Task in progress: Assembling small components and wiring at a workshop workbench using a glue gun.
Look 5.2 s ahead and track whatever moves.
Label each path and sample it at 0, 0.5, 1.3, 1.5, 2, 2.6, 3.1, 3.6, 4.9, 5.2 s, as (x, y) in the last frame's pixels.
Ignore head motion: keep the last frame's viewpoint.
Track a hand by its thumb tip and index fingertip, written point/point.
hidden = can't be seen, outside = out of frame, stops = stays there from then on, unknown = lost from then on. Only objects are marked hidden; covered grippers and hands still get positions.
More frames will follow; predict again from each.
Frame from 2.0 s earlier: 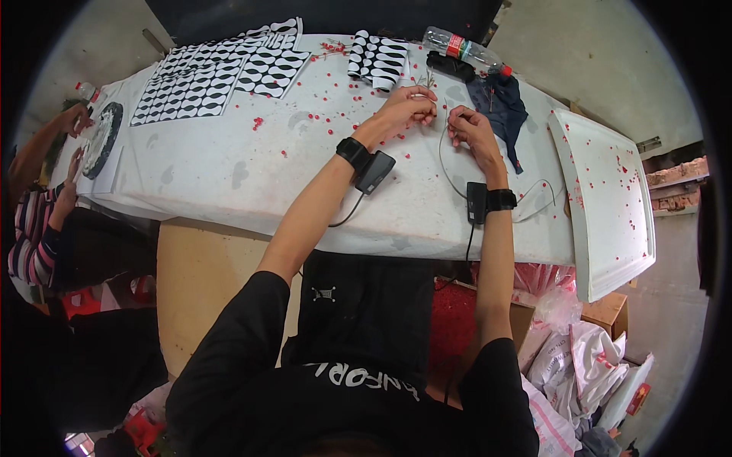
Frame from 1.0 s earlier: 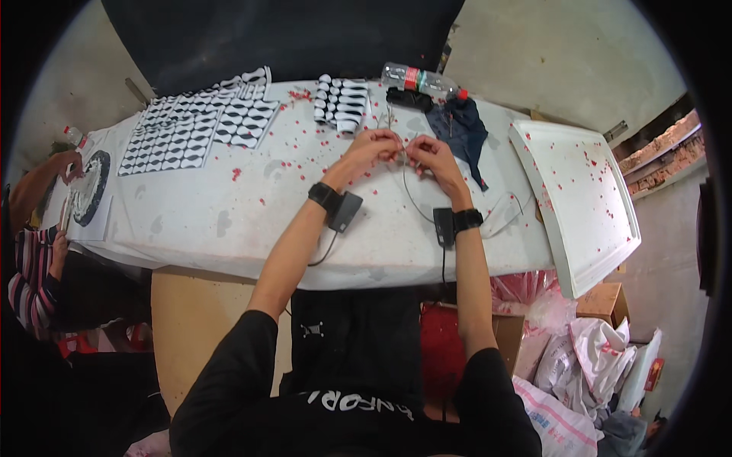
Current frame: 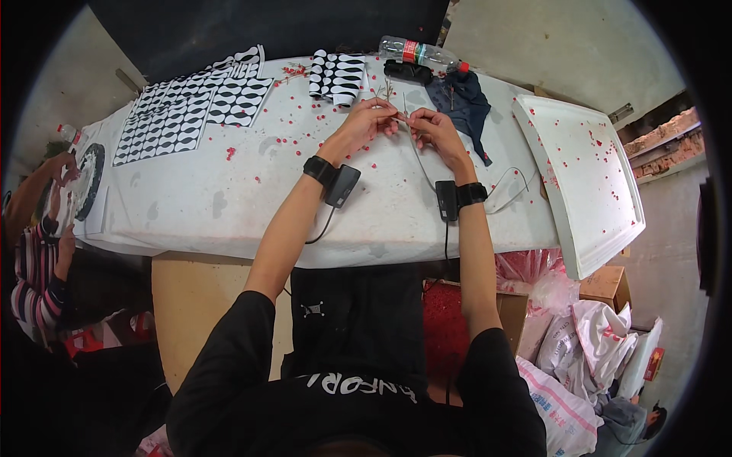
left hand: (393, 109)/(394, 111) (393, 108)/(395, 109) (399, 113)/(403, 114) (398, 113)/(400, 115) (398, 112)/(400, 114) (400, 117)/(402, 111) stops

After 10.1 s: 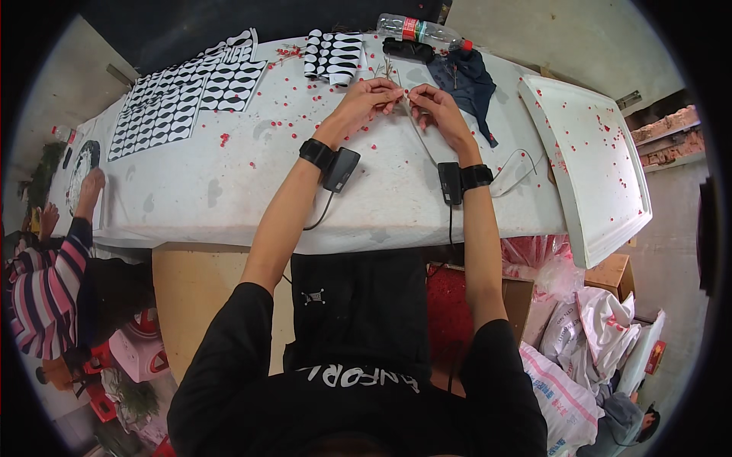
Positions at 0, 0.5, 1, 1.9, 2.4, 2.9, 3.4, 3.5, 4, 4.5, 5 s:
long gray wire: (428, 152) (428, 152) (428, 151) (430, 150) (427, 151) (428, 151) (433, 150) (435, 151) (439, 150) (442, 149) (457, 139)
short thin wire piece: (401, 101) (400, 101) (399, 101) (397, 99) (400, 100) (400, 102) (399, 103) (398, 102) (392, 98) (395, 102) (386, 101)
left hand: (399, 91)/(401, 92) (398, 91)/(401, 94) (396, 90)/(398, 93) (393, 87)/(396, 90) (399, 92)/(400, 90) (401, 96)/(402, 95) (396, 91)/(397, 91) (395, 90)/(395, 89) (381, 75)/(384, 74) (381, 73)/(385, 73) (387, 77)/(392, 76)
right hand: (411, 96)/(408, 99) (408, 100)/(405, 100) (408, 98)/(406, 102) (409, 98)/(406, 101) (409, 94)/(406, 98) (409, 97)/(405, 100) (408, 97)/(405, 100) (408, 97)/(405, 99) (403, 102)/(402, 97) (410, 97)/(408, 93) (449, 80)/(452, 77)

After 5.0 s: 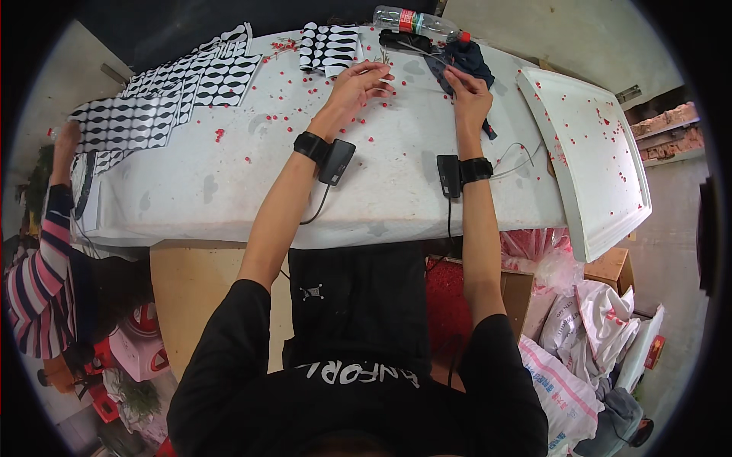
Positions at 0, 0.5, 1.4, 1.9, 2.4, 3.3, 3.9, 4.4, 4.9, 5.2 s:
long gray wire: (455, 131) (450, 138) (480, 128) (485, 121) (483, 118) (474, 93) (473, 92) stops
short thin wire piece: (383, 94) (383, 93) (383, 92) (384, 92) (401, 90) stops
left hand: (384, 69)/(389, 68) (382, 69)/(388, 70) (376, 66)/(388, 70) (376, 66)/(388, 71) (390, 75)/(398, 69) (397, 86)/(406, 78) stops
right hand: (447, 72)/(450, 69) (446, 76)/(445, 78) (465, 75)/(472, 67) (449, 85)/(465, 66) (429, 80)/(442, 62) (416, 90)/(416, 59) (413, 92)/(414, 59) (413, 87)/(419, 54) (413, 86)/(423, 52) (412, 87)/(425, 51)

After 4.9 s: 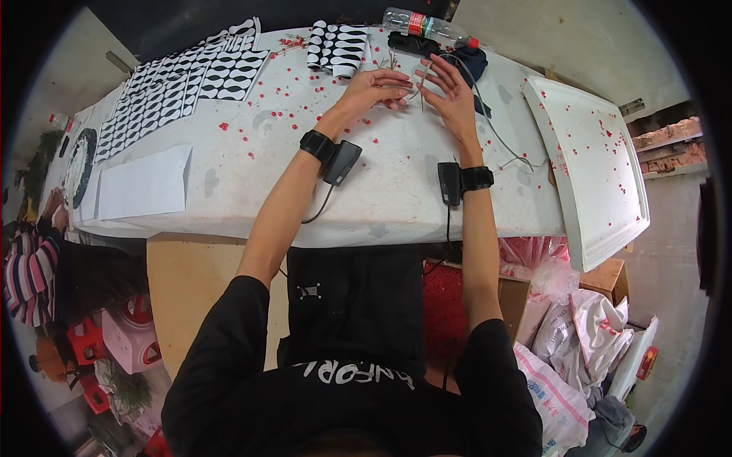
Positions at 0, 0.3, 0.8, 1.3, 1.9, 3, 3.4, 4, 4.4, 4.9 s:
short thin wire piece: (409, 96) (410, 95) (409, 94) (408, 98) (409, 98) (402, 99) (399, 100) stops
right hand: (420, 90)/(431, 56) (419, 90)/(433, 55) (417, 92)/(431, 58) (417, 94)/(422, 64) (418, 94)/(423, 65) (412, 98)/(416, 68) (407, 103)/(410, 75) stops

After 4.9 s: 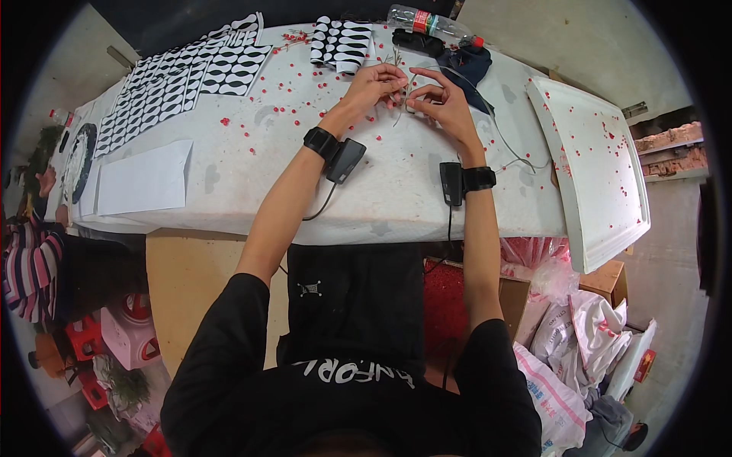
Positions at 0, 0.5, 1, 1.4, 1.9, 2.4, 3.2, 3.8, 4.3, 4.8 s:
short thin wire piece: (398, 98) (398, 98) (397, 97) (397, 97) (398, 99) (404, 99) (411, 98) (410, 98) (410, 98) (416, 95)
left hand: (403, 80)/(406, 80) (403, 79)/(406, 79) (403, 77)/(405, 79) (402, 76)/(406, 78) (406, 80)/(408, 79) (410, 87)/(412, 86) (411, 91)/(414, 87) (410, 91)/(413, 88) (412, 91)/(414, 89) (416, 88)/(413, 91)
right hand: (411, 105)/(412, 75) (410, 105)/(411, 75) (409, 107)/(410, 77) (410, 107)/(409, 78) (409, 105)/(411, 78) (414, 98)/(417, 69) (421, 90)/(422, 66) stops

